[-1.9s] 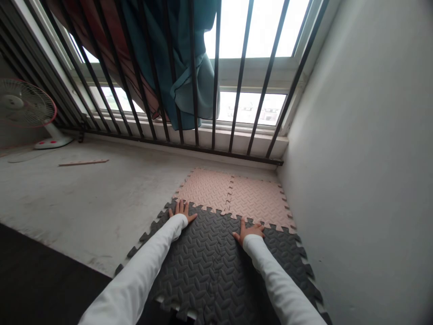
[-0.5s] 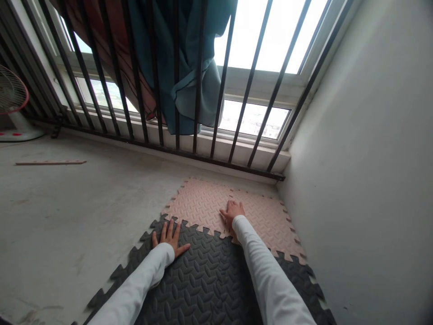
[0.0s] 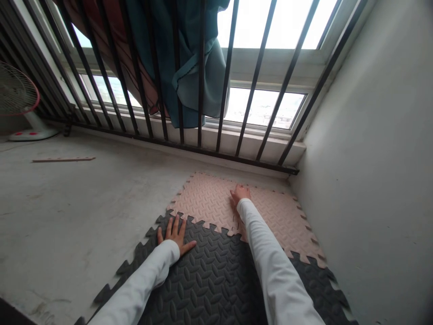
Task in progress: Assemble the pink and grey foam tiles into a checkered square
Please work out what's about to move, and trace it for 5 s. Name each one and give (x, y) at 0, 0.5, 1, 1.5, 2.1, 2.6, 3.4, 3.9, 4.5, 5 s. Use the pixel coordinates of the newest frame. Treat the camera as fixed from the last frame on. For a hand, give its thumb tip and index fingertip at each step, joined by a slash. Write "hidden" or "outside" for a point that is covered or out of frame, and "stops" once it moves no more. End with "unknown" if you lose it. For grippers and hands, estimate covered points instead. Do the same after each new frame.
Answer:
right hand: (231, 191)/(238, 185) (227, 194)/(229, 192) (203, 230)/(210, 220) (249, 245)/(260, 234) (283, 264)/(288, 245) (299, 318)/(292, 292) outside outside outside outside

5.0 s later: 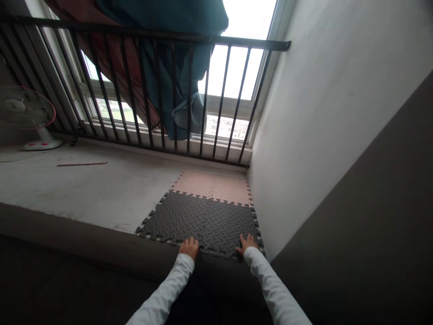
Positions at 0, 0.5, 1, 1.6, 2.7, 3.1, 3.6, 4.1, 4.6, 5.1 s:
grey foam tile: (176, 217) (174, 223) (165, 209) (99, 146) (137, 203) (137, 203) (137, 203) (137, 203) hidden hidden
pink foam tile: (194, 183) (194, 183) (194, 183) (194, 183) (190, 188) (191, 182) (192, 146) (141, 168) (129, 207) (132, 208)
left hand: (193, 245)/(196, 244) (193, 252)/(194, 248) (169, 204)/(170, 205) (72, 187)/(75, 181) (200, 204)/(199, 202) (201, 185)/(199, 186) (171, 143)/(172, 144) (122, 181)/(121, 180) (118, 229)/(119, 227) (122, 231)/(123, 225)
right hand: (237, 249)/(241, 234) (236, 258)/(243, 241) (233, 261)/(241, 241) (234, 260)/(241, 241) (234, 267)/(239, 244) (234, 269)/(239, 245) (237, 263)/(240, 242) stops

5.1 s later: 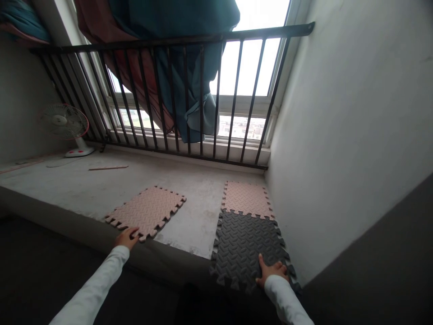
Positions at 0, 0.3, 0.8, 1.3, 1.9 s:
pink foam tile: (246, 200) (246, 200) (246, 200) (247, 197) (245, 179)
left hand: (137, 235)/(139, 228) (143, 234)/(146, 230) (209, 223)/(210, 213) (227, 202)/(226, 201) (226, 162)/(222, 160)

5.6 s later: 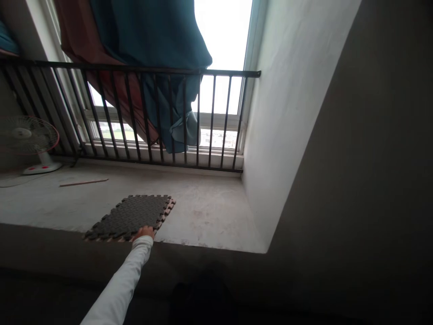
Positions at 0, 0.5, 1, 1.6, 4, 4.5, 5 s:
grey foam tile: (134, 216) (228, 223) (229, 225) (230, 226) hidden hidden (236, 227)
pink foam tile: hidden (133, 219) (133, 219) (133, 219) (195, 224) (191, 220) (188, 218)
left hand: (154, 231)/(156, 233) (248, 257)/(254, 248) (215, 247)/(207, 238) (218, 243)/(210, 238) (225, 244)/(223, 242) (219, 245)/(217, 234) (213, 238)/(216, 231)

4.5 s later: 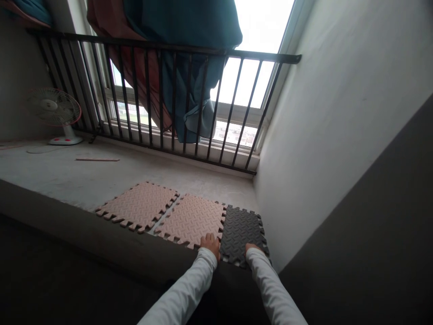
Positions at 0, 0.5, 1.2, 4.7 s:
pink foam tile: (191, 220) (189, 218) (179, 216) (178, 216)
left hand: (218, 255)/(218, 240) (214, 244)/(218, 236) (202, 240)/(206, 230) (216, 219)/(215, 210)

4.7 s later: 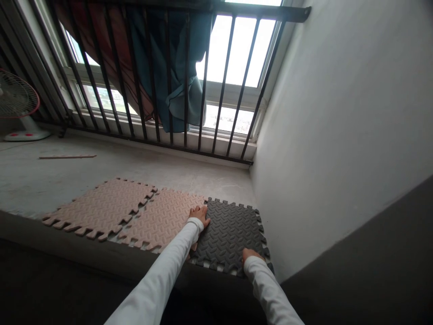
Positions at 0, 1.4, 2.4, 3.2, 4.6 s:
pink foam tile: (105, 207) (106, 206) (227, 213) (231, 189) (232, 186)
left hand: (210, 218)/(209, 207) (111, 230)/(108, 232) (188, 249)/(184, 230) stops
right hand: (245, 263)/(243, 258) (248, 254)/(248, 250) (221, 242)/(234, 229) (225, 204)/(236, 199) (224, 207)/(232, 200)

